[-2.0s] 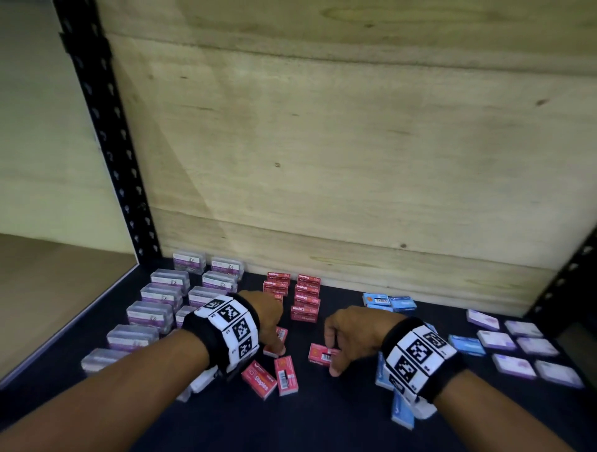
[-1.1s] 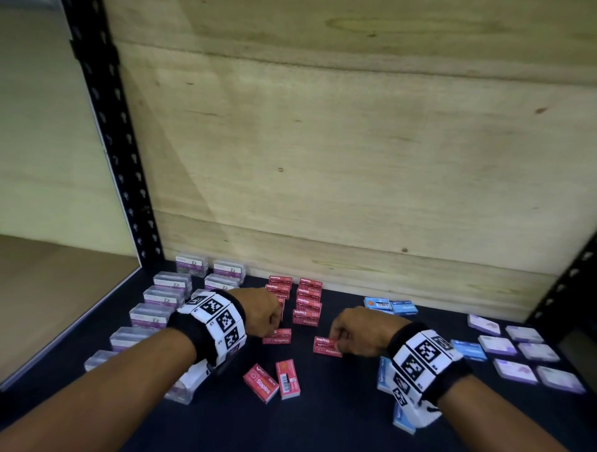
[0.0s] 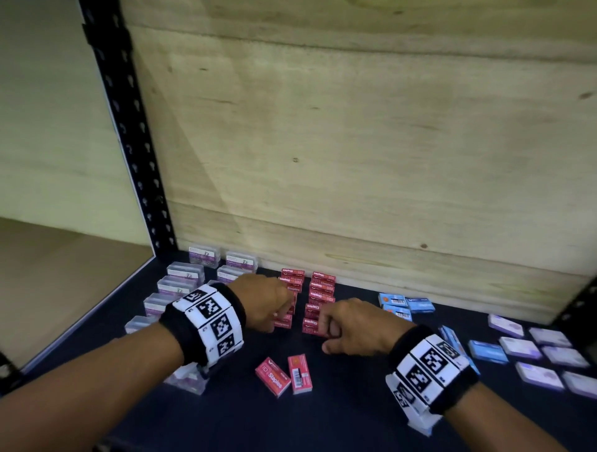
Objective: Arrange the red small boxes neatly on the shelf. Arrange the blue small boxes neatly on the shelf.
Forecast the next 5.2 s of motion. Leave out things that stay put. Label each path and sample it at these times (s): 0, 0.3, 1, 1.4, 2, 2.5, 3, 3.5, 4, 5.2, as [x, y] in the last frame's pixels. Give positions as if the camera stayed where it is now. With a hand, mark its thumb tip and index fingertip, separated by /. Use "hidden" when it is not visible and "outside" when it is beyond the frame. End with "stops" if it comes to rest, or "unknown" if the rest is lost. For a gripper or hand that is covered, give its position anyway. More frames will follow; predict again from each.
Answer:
small red staples box: [273, 377] [274, 377] [282, 359] [286, 354] [286, 343] [284, 340] [283, 338] [280, 338] [288, 339] hidden
small red staples box: [299, 374] [299, 374] [323, 355] [323, 358] [329, 354] [320, 345] [320, 342] [313, 345] [320, 349] [320, 349]
left hand: [272, 327]/[282, 313] [263, 371]/[279, 342] [268, 357]/[269, 341] [268, 348]/[274, 324] [273, 338]/[275, 326] [269, 333]/[272, 325] [263, 334]/[272, 323] [268, 342]/[269, 322] [325, 306]/[317, 294] [395, 306]/[393, 296]
right hand: [322, 351]/[322, 334] [312, 402]/[295, 353] [311, 360]/[339, 360] [323, 366]/[339, 358] [333, 354]/[343, 344] [316, 350]/[316, 342] [324, 348]/[328, 344] [317, 351]/[321, 340] [406, 318]/[401, 304] [431, 314]/[428, 302]

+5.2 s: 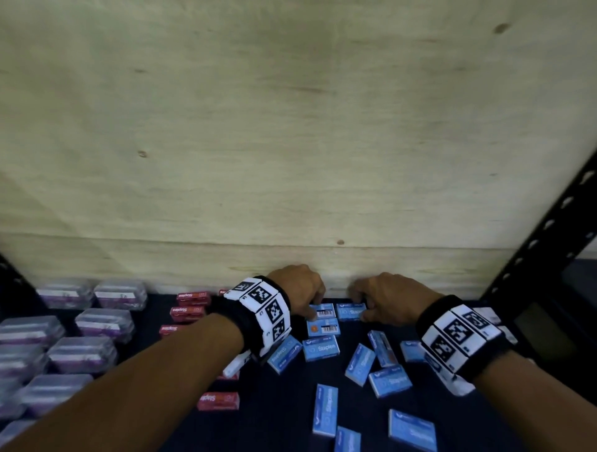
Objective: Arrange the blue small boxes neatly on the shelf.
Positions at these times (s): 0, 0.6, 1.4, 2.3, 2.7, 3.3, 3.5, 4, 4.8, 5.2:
small blue staples box: [322, 310] [319, 306] [315, 305] hidden hidden hidden hidden hidden [302, 307] [302, 307]
small blue staples box: [351, 311] [354, 310] [342, 306] stops
small blue box with orange sticker: [323, 327] [323, 327] [323, 327] [325, 332] [332, 336] [337, 335] [335, 332] [326, 328] [308, 327] [304, 324]
small blue staples box: [382, 348] [382, 348] [382, 348] [382, 348] [379, 343] [380, 335] [379, 336] [361, 333] [351, 329] [352, 326]
left hand: [318, 317]/[317, 303] [308, 308]/[310, 301] [307, 306]/[306, 297] [325, 328]/[325, 317] [326, 344]/[331, 324] [333, 340]/[324, 328] [332, 335]/[325, 327] [316, 325]/[317, 315] [298, 324]/[295, 310] [289, 314]/[289, 304]
right hand: [359, 317]/[356, 301] [360, 318]/[359, 303] [351, 309]/[351, 296] [369, 342]/[380, 325] [378, 363]/[374, 333] [385, 334]/[372, 324] [386, 333]/[372, 323] [368, 334]/[359, 324] [360, 330]/[361, 317] [365, 327]/[364, 317]

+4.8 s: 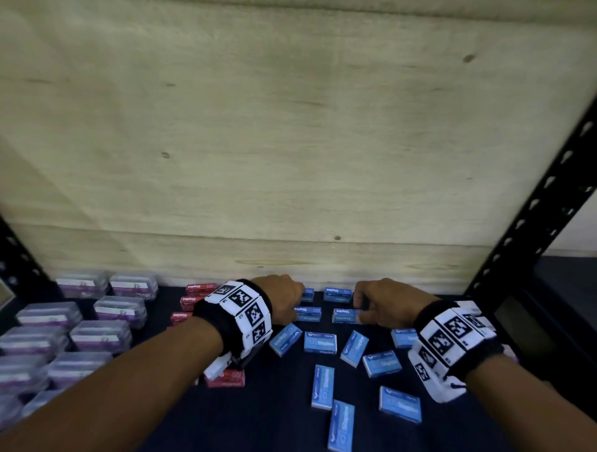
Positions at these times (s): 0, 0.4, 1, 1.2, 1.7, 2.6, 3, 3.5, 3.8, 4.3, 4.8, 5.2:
small blue staples box: [320, 342] [320, 342] [320, 342] [320, 342] [320, 342] [320, 342] [334, 340] [344, 331] [340, 329] [340, 330] [341, 329] [340, 324]
small blue staples box: [285, 339] [285, 339] [285, 339] [285, 339] [285, 339] [285, 339] [292, 337] [301, 332] [293, 336] [280, 336] [301, 326] [301, 325]
small blue staples box: [346, 316] [347, 314] [346, 308] [339, 312] [343, 311] [335, 312] stops
left hand: [298, 312]/[295, 300] [290, 304]/[290, 295] [288, 304]/[288, 296] [290, 304]/[288, 294] [291, 305]/[290, 294] [289, 330]/[281, 310] [281, 359]/[298, 326] [300, 339]/[312, 317] [290, 338]/[299, 321] [268, 329]/[270, 316] [290, 322]/[290, 310] [291, 324]/[290, 309]
right hand: [354, 318]/[356, 307] [359, 315]/[358, 306] [346, 310]/[344, 301] [335, 313]/[333, 303] [354, 314]/[355, 308] [326, 340]/[327, 322] [343, 353]/[341, 332] [355, 333]/[348, 323] [350, 332]/[344, 321] [351, 331]/[348, 322] [352, 330]/[352, 320] [351, 326]/[352, 317]

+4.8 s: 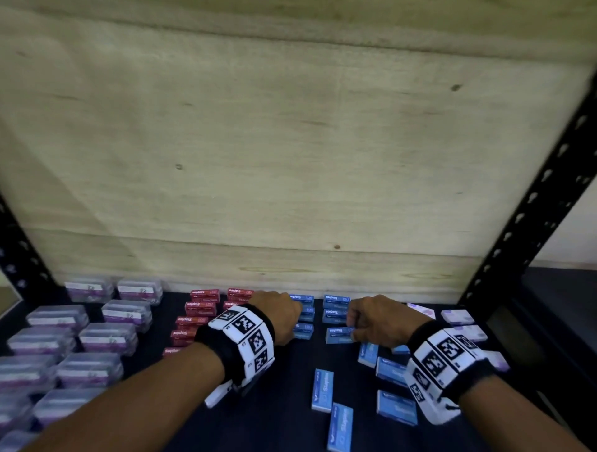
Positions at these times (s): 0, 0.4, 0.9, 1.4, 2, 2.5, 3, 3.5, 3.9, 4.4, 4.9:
small blue staples box: [368, 353] [368, 353] [368, 353] [368, 353] [371, 362] [352, 359] [345, 351] [344, 346] stops
small blue staples box: [323, 390] [323, 390] [323, 390] [323, 390] [323, 390] [304, 360] [310, 350] [309, 347] [308, 360] stops
small blue staples box: [340, 428] [340, 428] [340, 428] [340, 428] [340, 428] [340, 428] [340, 428] [340, 428] [340, 428] [345, 427] [321, 393]
left hand: [291, 328]/[291, 316] [292, 329]/[291, 315] [299, 330]/[297, 317] [297, 331]/[294, 306] [328, 401]/[319, 364] [299, 367]/[297, 346] [294, 340]/[296, 326] [294, 340]/[296, 320] [311, 348]/[303, 317] [360, 438]/[326, 399] [315, 401]/[318, 380]
right hand: [350, 335]/[350, 326] [350, 332]/[350, 323] [348, 333]/[350, 324] [369, 349]/[367, 323] [370, 360]/[361, 332] [369, 356]/[362, 347] [356, 355]/[359, 343] [354, 353]/[359, 341] [380, 348]/[374, 332] [394, 375]/[390, 364] [389, 374]/[368, 360]

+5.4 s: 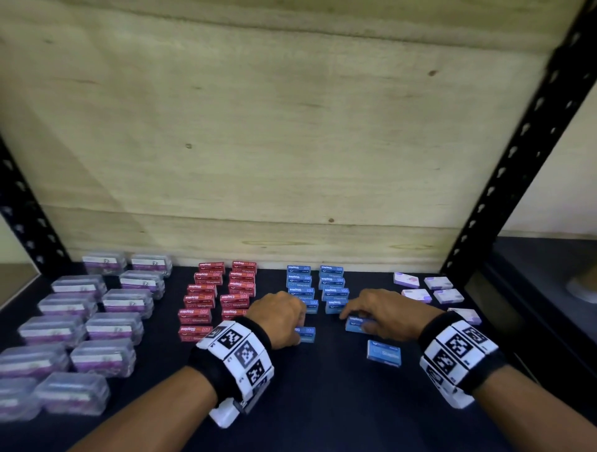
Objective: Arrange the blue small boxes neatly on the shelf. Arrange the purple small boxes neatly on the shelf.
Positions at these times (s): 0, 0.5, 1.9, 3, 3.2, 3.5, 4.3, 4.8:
small blue staples box: [358, 325] [356, 323] hidden [346, 321] stops
small blue staples box: hidden hidden [392, 304] [393, 343] [380, 350] [359, 349] [351, 338] [352, 339]
small blue staples box: [305, 335] [306, 330] hidden hidden [314, 323] stops
small blue staples box: [383, 353] [383, 353] [383, 353] [342, 364] [319, 354] [314, 352] [307, 341] [309, 338]
left hand: [300, 336]/[301, 326] [292, 323]/[291, 309] [376, 344]/[370, 330] [334, 356]/[337, 348] [311, 352]/[313, 344] [306, 353]/[306, 344] [298, 334]/[296, 323] [301, 335]/[296, 318]
right hand: [361, 325]/[339, 316] [368, 326]/[368, 319] [421, 312]/[410, 302] [402, 349]/[397, 338] [389, 356]/[382, 344] [367, 354]/[363, 343] [360, 340]/[362, 329] [365, 347]/[363, 327]

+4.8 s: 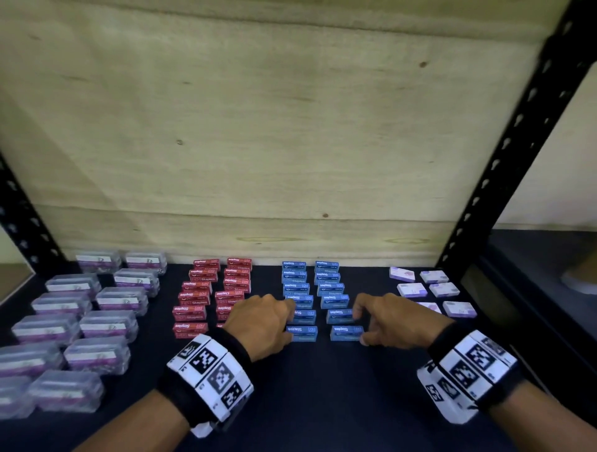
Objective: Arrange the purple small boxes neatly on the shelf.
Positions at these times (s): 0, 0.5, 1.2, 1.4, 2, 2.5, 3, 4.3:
small purple and white box: [402, 274] [402, 274] [404, 274] [405, 276] [386, 276] [387, 273] [388, 271] hidden
small purple and white box: [434, 276] [434, 276] [433, 274] [433, 275] [419, 265] stops
left hand: [295, 330]/[290, 314] [359, 278]/[356, 270] [393, 270]/[393, 267] [394, 270]/[396, 267] [376, 273]/[374, 265] [377, 270]/[374, 261] [377, 267]/[374, 259] [410, 286]/[399, 283]
right hand: [360, 341]/[357, 321] [433, 271]/[429, 267] [440, 279]/[434, 271] [439, 281]/[435, 276] [423, 263]/[424, 273] [428, 269]/[426, 266] [423, 271]/[422, 266] [457, 304]/[445, 282]

